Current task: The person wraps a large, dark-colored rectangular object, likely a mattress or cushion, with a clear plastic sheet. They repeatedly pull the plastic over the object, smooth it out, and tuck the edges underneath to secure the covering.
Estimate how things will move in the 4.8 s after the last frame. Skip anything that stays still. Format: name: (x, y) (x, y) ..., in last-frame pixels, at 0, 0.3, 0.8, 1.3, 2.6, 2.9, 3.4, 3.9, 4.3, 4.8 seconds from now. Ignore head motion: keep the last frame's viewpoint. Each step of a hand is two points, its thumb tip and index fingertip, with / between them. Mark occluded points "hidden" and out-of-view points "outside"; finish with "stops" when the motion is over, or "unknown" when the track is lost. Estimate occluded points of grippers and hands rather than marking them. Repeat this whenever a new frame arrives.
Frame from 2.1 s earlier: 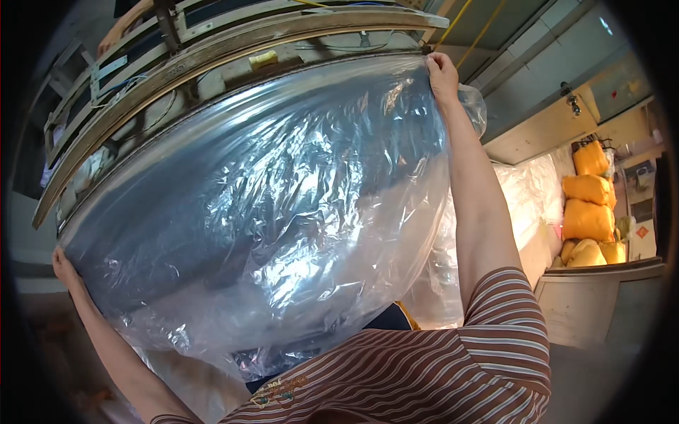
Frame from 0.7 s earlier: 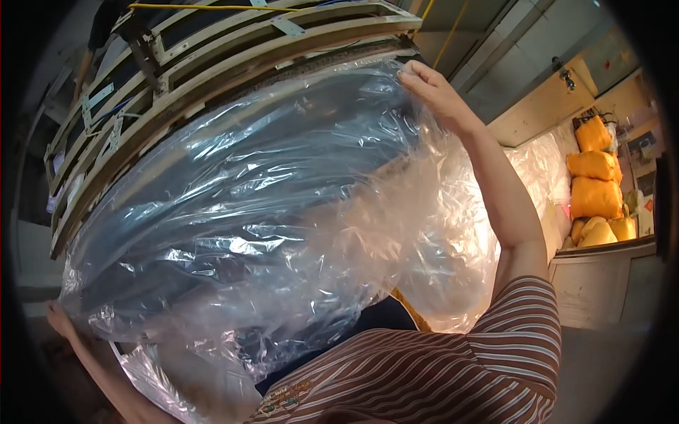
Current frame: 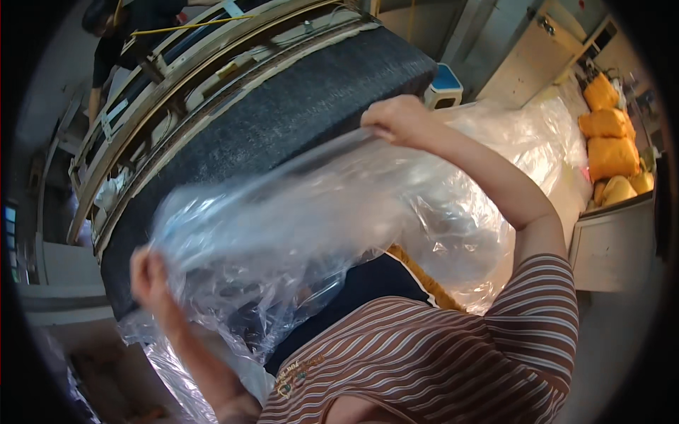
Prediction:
large clear plastic sheet: (292, 228) (296, 276) (388, 230) (354, 178) (196, 275) (229, 252) (301, 206) stops
left hand: (153, 258)/(153, 255) (90, 393)/(87, 391) (112, 268)/(113, 270) (111, 295)/(113, 297) (105, 258)/(106, 260) (113, 249)/(113, 250) (109, 260)/(109, 263) (109, 276)/(109, 279) stops
right hand: (374, 133)/(373, 128) (385, 209)/(383, 206) (550, 153)/(554, 153) (379, 60)/(379, 44) (144, 223)/(135, 223) (492, 149)/(482, 129) (588, 32)/(587, 20) (417, 107)/(423, 80) (389, 107)/(397, 83) (413, 83)/(409, 89)

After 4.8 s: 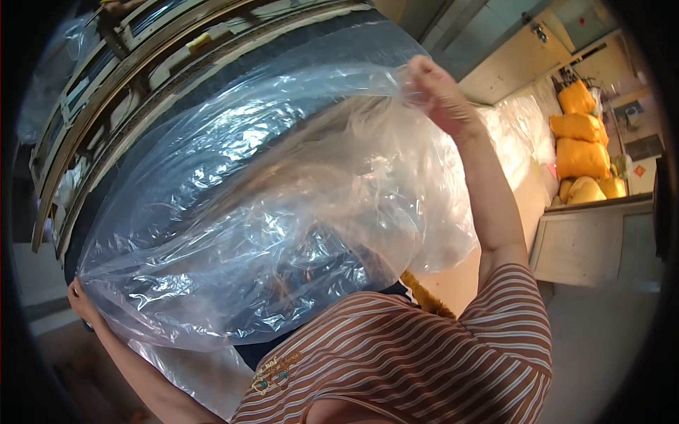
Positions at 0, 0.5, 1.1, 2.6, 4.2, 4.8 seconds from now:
large clear plastic sheet: (276, 201) (261, 199) (222, 200) (217, 182) (288, 161) (220, 226)
left hand: (74, 278)/(75, 282) (74, 331)/(73, 327) (60, 319)/(61, 314) (49, 325)/(48, 322) (90, 330)/(91, 330) (81, 257)/(80, 256)
right hand: (420, 74)/(414, 80) (343, 39)/(349, 36) outside (314, 32)/(328, 43) (374, 30)/(374, 30) (366, 11)/(372, 3)

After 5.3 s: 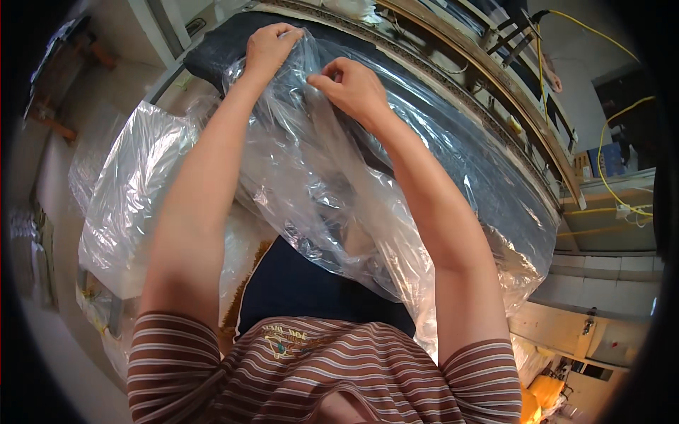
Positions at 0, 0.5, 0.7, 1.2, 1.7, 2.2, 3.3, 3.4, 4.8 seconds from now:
large clear plastic sheet: (355, 191) (373, 186) (414, 228) (450, 217) (442, 220) (442, 218) (435, 226) (434, 225) (432, 189)
left hand: (300, 32)/(294, 32) (300, 33)/(294, 30) (298, 29)/(291, 28) (248, 32)/(243, 30) (240, 35)/(235, 34) (235, 35)/(232, 33) (137, 81)/(142, 80) (126, 95)/(131, 94) (268, 1)/(266, 6)
right hand: (330, 75)/(334, 76) (363, 212)/(353, 212) (507, 362)/(493, 366) (532, 281)/(533, 275) (534, 229)/(538, 237) (543, 215)/(541, 219) (533, 201)/(532, 201) (532, 199)/(532, 199) (555, 199)/(557, 205)

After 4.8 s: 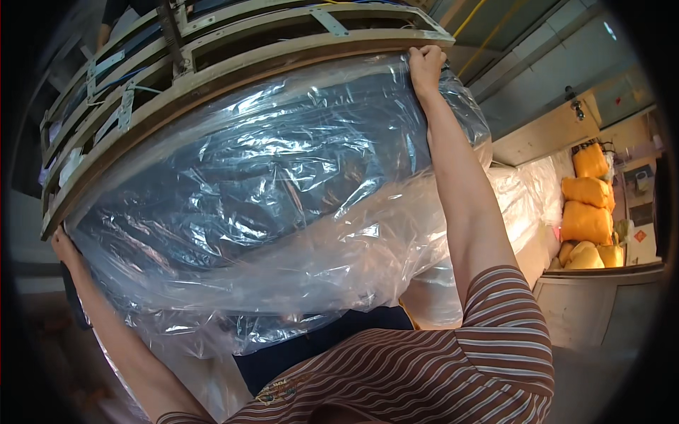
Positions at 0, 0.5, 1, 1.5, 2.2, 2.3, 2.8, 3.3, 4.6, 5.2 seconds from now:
large clear plastic sheet: (271, 207) (263, 200) (274, 262) (355, 275) (376, 257) (354, 260) (380, 222) (333, 205) (171, 282) (252, 323)
left hand: (57, 223)/(62, 224) (42, 252)/(42, 247) unknown
right hand: (413, 47)/(423, 49) (421, 45)/(417, 51) (336, 146)/(327, 139) (365, 198)/(351, 163) (358, 202)/(353, 183) (365, 254)/(370, 236) (520, 113)/(517, 110) (456, 90)/(459, 81) (75, 275)/(81, 269) (584, 275)/(583, 235)

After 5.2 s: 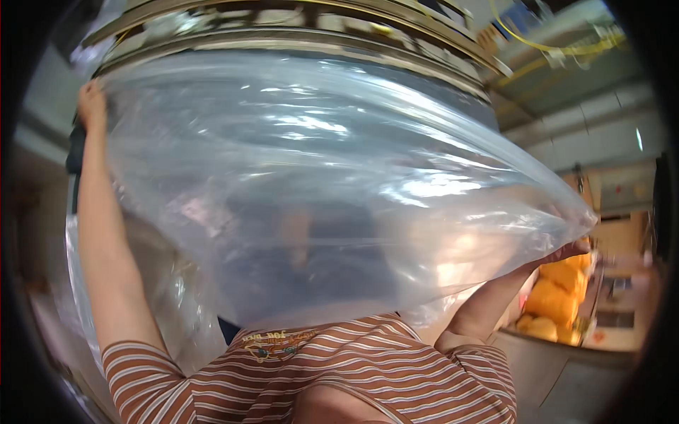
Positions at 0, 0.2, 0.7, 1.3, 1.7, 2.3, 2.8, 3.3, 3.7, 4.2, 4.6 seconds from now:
large clear plastic sheet: (313, 185) (365, 209) (351, 180) (346, 167) (337, 174) (340, 172) (320, 164) (337, 168) (331, 190) (323, 190) (289, 156)
left hand: (95, 80)/(93, 82) (91, 83)/(89, 84) (58, 140)/(53, 137) (52, 147)/(49, 149) (54, 143)/(51, 144) (32, 222)/(33, 218) (54, 129)/(57, 129) (30, 166)/(32, 163) unknown
right hand: (563, 233)/(562, 205) (555, 236)/(561, 222) (504, 149)/(515, 143) (493, 121)/(497, 117) (485, 122)/(482, 124) (449, 99)/(452, 98) (486, 87)/(486, 87) (485, 106)/(486, 104) (437, 127)/(439, 128) (469, 93)/(466, 88) (488, 99)/(490, 98)

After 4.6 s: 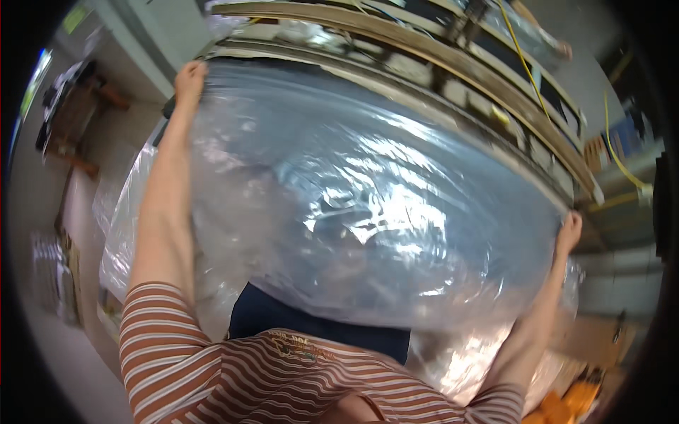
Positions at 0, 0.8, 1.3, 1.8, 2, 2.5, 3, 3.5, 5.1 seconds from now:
large clear plastic sheet: (366, 207) (346, 180) (384, 193) (429, 229) (446, 233) (422, 235) (420, 252) (405, 200) (407, 200)
left hand: (203, 64)/(203, 63) (210, 44)/(211, 48) (200, 52)/(203, 50) (254, 70)/(258, 57) (377, 137)/(375, 128) (203, 105)/(200, 106) (156, 151)/(154, 155) (187, 79)/(195, 77) (207, 84)/(206, 76)
right hand: (570, 212)/(571, 212) (574, 201)/(576, 207) (569, 198)/(570, 195) (513, 252)/(527, 237) (525, 237)/(543, 230) (501, 247)/(521, 232) (524, 225)/(531, 220) (553, 176)/(552, 177) (520, 198)/(519, 199)

